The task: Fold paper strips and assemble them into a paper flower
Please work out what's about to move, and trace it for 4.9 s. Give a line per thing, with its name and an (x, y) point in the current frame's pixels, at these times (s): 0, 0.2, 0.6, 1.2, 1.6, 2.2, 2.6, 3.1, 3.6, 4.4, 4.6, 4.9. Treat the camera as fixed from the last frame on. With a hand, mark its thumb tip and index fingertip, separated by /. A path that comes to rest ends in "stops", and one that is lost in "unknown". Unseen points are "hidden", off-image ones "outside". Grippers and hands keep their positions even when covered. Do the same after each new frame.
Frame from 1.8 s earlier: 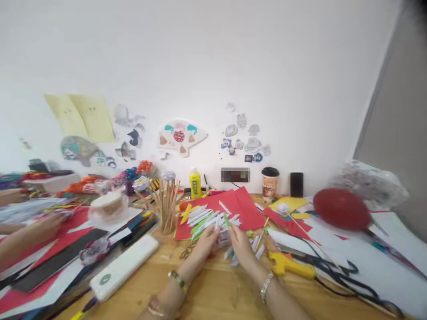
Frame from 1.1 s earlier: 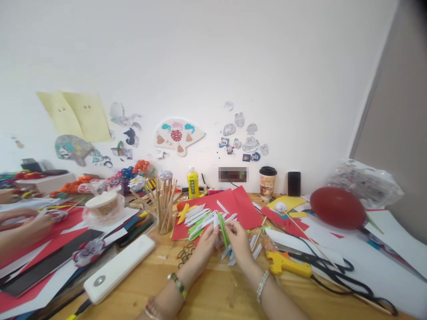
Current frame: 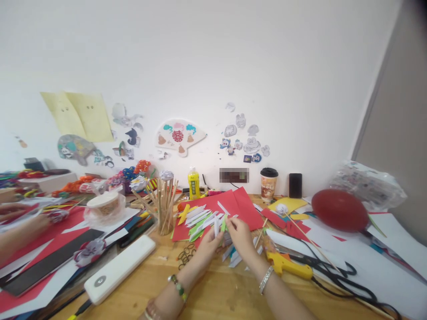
bundle of folded paper strips: (217, 227) (217, 227) (219, 226) (220, 228) (222, 234) (221, 234) (221, 230) (204, 218) (198, 218) (212, 222) (216, 223) (218, 226)
green folded paper strip: (223, 225) (222, 232) (222, 237) (221, 236) (223, 236) hidden hidden hidden hidden hidden hidden hidden
right hand: (228, 219)/(225, 226) (225, 220)/(224, 230) (226, 222)/(227, 234) (223, 222)/(222, 231) (224, 222)/(220, 225) (222, 223)/(218, 216) (222, 222)/(220, 217) (230, 225)/(226, 220) (228, 256)/(225, 253) (223, 223)/(225, 220) (222, 223)/(222, 216) (222, 225)/(219, 219)

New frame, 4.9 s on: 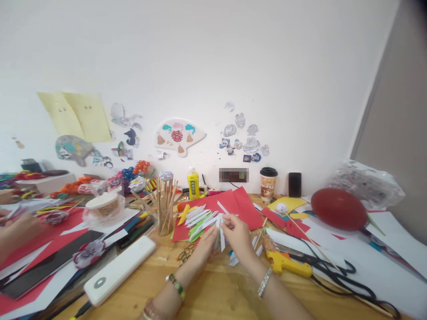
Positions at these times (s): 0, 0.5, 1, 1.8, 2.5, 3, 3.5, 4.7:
left hand: (221, 227)/(223, 231) (220, 229)/(225, 241) (223, 229)/(221, 242) (225, 232)/(227, 233) (223, 231)/(221, 242) (225, 231)/(223, 245) (227, 233)/(229, 243) (224, 232)/(227, 239)
right hand: (222, 225)/(219, 219) (220, 225)/(221, 216) (223, 223)/(215, 224) (224, 217)/(220, 224) (228, 215)/(230, 225) (222, 224)/(227, 232) (223, 226)/(226, 235) (224, 228)/(222, 234)

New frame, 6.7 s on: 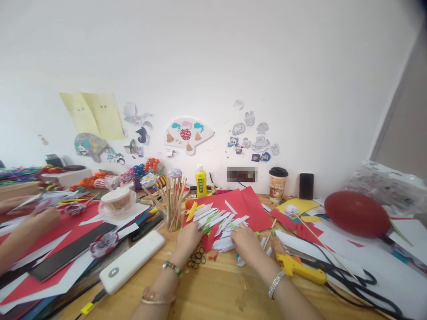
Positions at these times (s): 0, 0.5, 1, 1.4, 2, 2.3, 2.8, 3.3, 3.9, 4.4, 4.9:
bundle of folded paper strips: (196, 221) (200, 221) (211, 221) (201, 216) (199, 216) (201, 215) (204, 214) (199, 213) (199, 215) (208, 217) (224, 227)
handful of white folded paper strips: hidden hidden hidden hidden hidden (228, 228) (224, 223) (228, 227) (225, 233) (226, 223) (232, 217)
left hand: (202, 230)/(200, 232) (205, 224)/(203, 229) (221, 224)/(218, 231) (209, 218)/(209, 222) (207, 216)/(205, 220) (208, 217)/(207, 221) (215, 216)/(210, 227) (209, 214)/(207, 224) (208, 214)/(205, 223) (218, 218)/(212, 227) (236, 234)/(233, 232)
right hand: (237, 237)/(233, 243) (234, 236)/(230, 237) (228, 230)/(225, 230) (235, 246)/(232, 244) (236, 237)/(234, 241) (240, 230)/(233, 229) (231, 224)/(228, 226) (234, 226)/(228, 220) (226, 244)/(227, 248) (229, 222)/(226, 222) (231, 221)/(229, 216)

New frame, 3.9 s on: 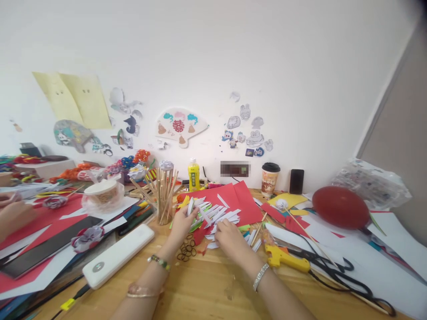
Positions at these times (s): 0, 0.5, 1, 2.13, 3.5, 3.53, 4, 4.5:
bundle of folded paper strips: (190, 208) (200, 210) (216, 220) (192, 206) (211, 219) (212, 220) (213, 218) (219, 223)
handful of white folded paper strips: (217, 226) (218, 217) (224, 210) (353, 190) (220, 213) (222, 215) (223, 228) (224, 234)
left hand: (200, 208)/(197, 216) (210, 211)/(204, 220) (228, 227)/(224, 225) (199, 209)/(197, 205) (222, 221)/(220, 225) (222, 222)/(221, 226) (224, 223)/(218, 229) (227, 231)/(229, 235)
right hand: (217, 237)/(218, 240) (221, 215)/(217, 215) (222, 214)/(221, 210) (351, 187)/(352, 188) (220, 210)/(217, 205) (221, 209)/(217, 205) (218, 217)/(213, 211) (225, 211)/(220, 208)

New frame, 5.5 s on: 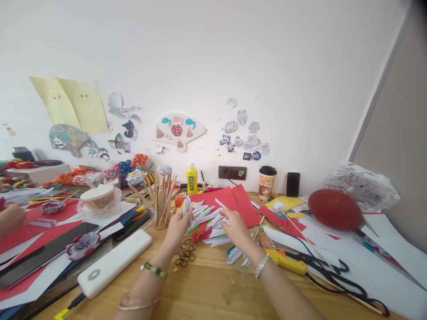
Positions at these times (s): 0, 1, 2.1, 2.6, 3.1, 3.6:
bundle of folded paper strips: (186, 208) (178, 206) (194, 209) (210, 217) (212, 223) (215, 225)
green folded paper strip: hidden (192, 224) (219, 210) (219, 215) (217, 231) (217, 232)
left hand: (196, 207)/(194, 220) (186, 207)/(186, 216) (202, 209)/(202, 217) (217, 221)/(214, 228) (220, 225)/(219, 230) (220, 226)/(219, 238)
right hand: (221, 219)/(217, 210) (199, 222)/(197, 224) (217, 203)/(213, 207) (217, 212)/(221, 217) (217, 218)/(221, 218) (215, 217)/(217, 222)

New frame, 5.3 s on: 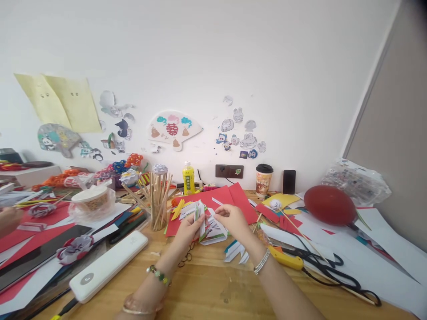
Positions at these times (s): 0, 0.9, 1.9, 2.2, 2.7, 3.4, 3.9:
bundle of folded paper strips: (199, 216) (201, 220) (209, 225) (211, 227) (210, 226) stops
white folded paper strip: (215, 216) (210, 214) (211, 227) (213, 234) hidden hidden hidden
left hand: (206, 214)/(206, 222) (205, 221)/(212, 227) (216, 225)/(216, 234) (216, 227)/(217, 237) (215, 224)/(213, 241) (211, 219)/(213, 231) (212, 220)/(213, 230)
right hand: (215, 216)/(214, 214) (217, 217)/(215, 219) (212, 215)/(213, 210) (214, 215)/(208, 208) (213, 216)/(207, 203) (208, 252)/(208, 203) (205, 249)/(206, 205)

